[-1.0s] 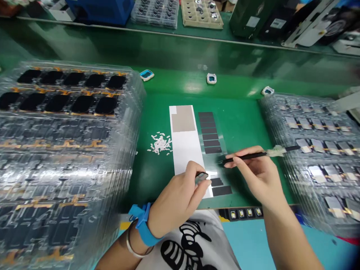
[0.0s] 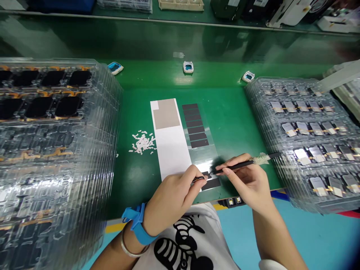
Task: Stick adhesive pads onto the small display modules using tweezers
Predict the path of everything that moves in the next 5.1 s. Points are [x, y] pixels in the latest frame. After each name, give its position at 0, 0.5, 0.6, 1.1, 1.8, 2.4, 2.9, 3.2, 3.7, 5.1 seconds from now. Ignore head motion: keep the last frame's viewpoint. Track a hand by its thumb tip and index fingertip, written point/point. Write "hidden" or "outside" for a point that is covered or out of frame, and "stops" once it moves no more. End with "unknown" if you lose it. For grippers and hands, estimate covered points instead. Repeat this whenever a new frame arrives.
black tweezers with taped handle: [245, 164] [246, 162] [247, 162] [269, 164] [242, 175] [223, 190] [225, 182] [226, 182] [222, 178] [219, 183]
small black display module: [199, 179] [199, 179] [199, 178] [194, 178] [166, 178] [165, 171] [166, 165] stops
left hand: [202, 179]/[205, 181] [203, 178]/[204, 182] [203, 179]/[204, 182] [197, 180]/[207, 174] [176, 173]/[186, 158] [169, 169]/[176, 143] [168, 165]/[175, 153] [172, 166]/[180, 146] [171, 169]/[176, 141] [169, 168]/[174, 140]
right hand: [224, 168]/[224, 167] [226, 166]/[229, 166] [227, 165]/[232, 165] [250, 164]/[256, 165] [208, 172]/[220, 172] [186, 180]/[194, 182] [191, 173]/[199, 175] [192, 172]/[200, 174] [190, 170]/[197, 170] [187, 173]/[192, 174]

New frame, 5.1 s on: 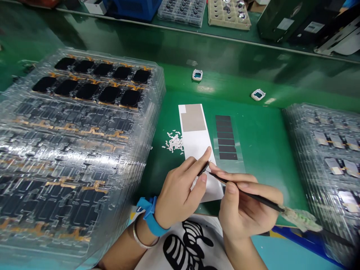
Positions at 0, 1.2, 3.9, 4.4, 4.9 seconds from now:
black tweezers with taped handle: [270, 204] [271, 207] hidden [216, 186] [216, 185]
small black display module: [109, 94] [109, 94] outside [187, 165] [186, 165]
left hand: [204, 173]/[212, 147] [201, 170]/[211, 149] [211, 239]/[215, 238] [192, 164]/[195, 168] [192, 165]/[196, 166]

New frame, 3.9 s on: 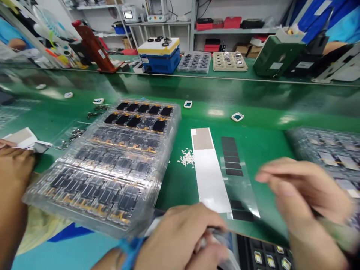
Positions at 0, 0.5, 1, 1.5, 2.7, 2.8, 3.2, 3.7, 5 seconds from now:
black tweezers with taped handle: hidden [220, 192] [219, 192] [219, 191] [220, 188] [219, 189] [217, 190] [217, 192] [214, 154]
small black display module: [216, 234] [197, 177] [196, 178] [197, 178] [198, 177] [198, 177] [199, 178] [196, 178] [201, 180]
left hand: [210, 213]/[214, 218] [201, 174]/[203, 178] [201, 175]/[204, 176] [202, 176]/[205, 178] [201, 176]/[207, 176] [201, 176]/[207, 176] [204, 177]/[208, 178] [202, 176]/[204, 180] [202, 178]/[200, 180]

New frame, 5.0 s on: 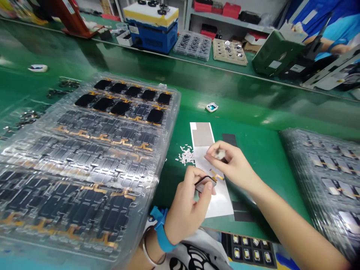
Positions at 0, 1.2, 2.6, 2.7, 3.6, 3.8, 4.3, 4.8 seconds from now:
black tweezers with taped handle: [222, 154] [226, 174] [240, 138] [240, 138] [245, 140] [253, 144] [232, 132] [230, 131]
small black display module: [205, 182] [202, 181] [213, 183] stops
small gray adhesive pad: hidden hidden [212, 143] [212, 143] [214, 147] [219, 149] [213, 149] [213, 150]
left hand: [209, 183]/[207, 185] [205, 178]/[204, 180] [215, 185]/[220, 184] stops
right hand: [204, 159]/[208, 159] [208, 176]/[213, 185] [222, 137]/[226, 138] [221, 137]/[225, 139] [226, 143]/[228, 144] [231, 145]/[233, 146] [217, 142]/[221, 141] [215, 143]/[220, 141]

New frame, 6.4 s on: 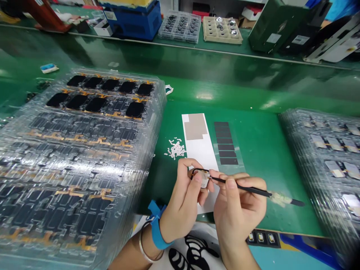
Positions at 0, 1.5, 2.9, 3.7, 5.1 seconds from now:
black tweezers with taped handle: [254, 191] [255, 198] [287, 196] [286, 196] [320, 240]
small black display module: [200, 176] [199, 177] [231, 195] [233, 198] [213, 187]
left hand: [199, 169]/[202, 172] [199, 170]/[200, 175] [234, 197]/[235, 201] [235, 200]/[235, 203] [215, 186]/[230, 164]
right hand: [227, 178]/[238, 184] [227, 182]/[238, 188] [257, 194]/[261, 196] [256, 195]/[260, 196] [246, 207]/[279, 217]

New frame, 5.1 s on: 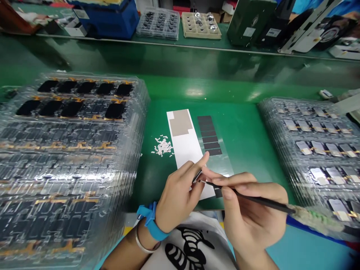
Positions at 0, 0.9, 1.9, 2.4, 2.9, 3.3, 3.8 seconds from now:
black tweezers with taped handle: [273, 205] [258, 192] [256, 184] [256, 184] [258, 189] [257, 190] [258, 187]
small black display module: [197, 177] [197, 170] [197, 169] [197, 169] [198, 170] stops
left hand: [199, 176]/[211, 154] [199, 175]/[204, 148] [200, 174]/[205, 147] [200, 174]/[205, 148] [198, 173]/[206, 149] [198, 175]/[206, 151] [199, 173]/[207, 152]
right hand: [222, 189]/[242, 191] [214, 180]/[228, 181] [218, 175]/[229, 176] [216, 174]/[227, 177] [216, 178]/[229, 179] [214, 179]/[226, 181] [219, 178]/[230, 180]

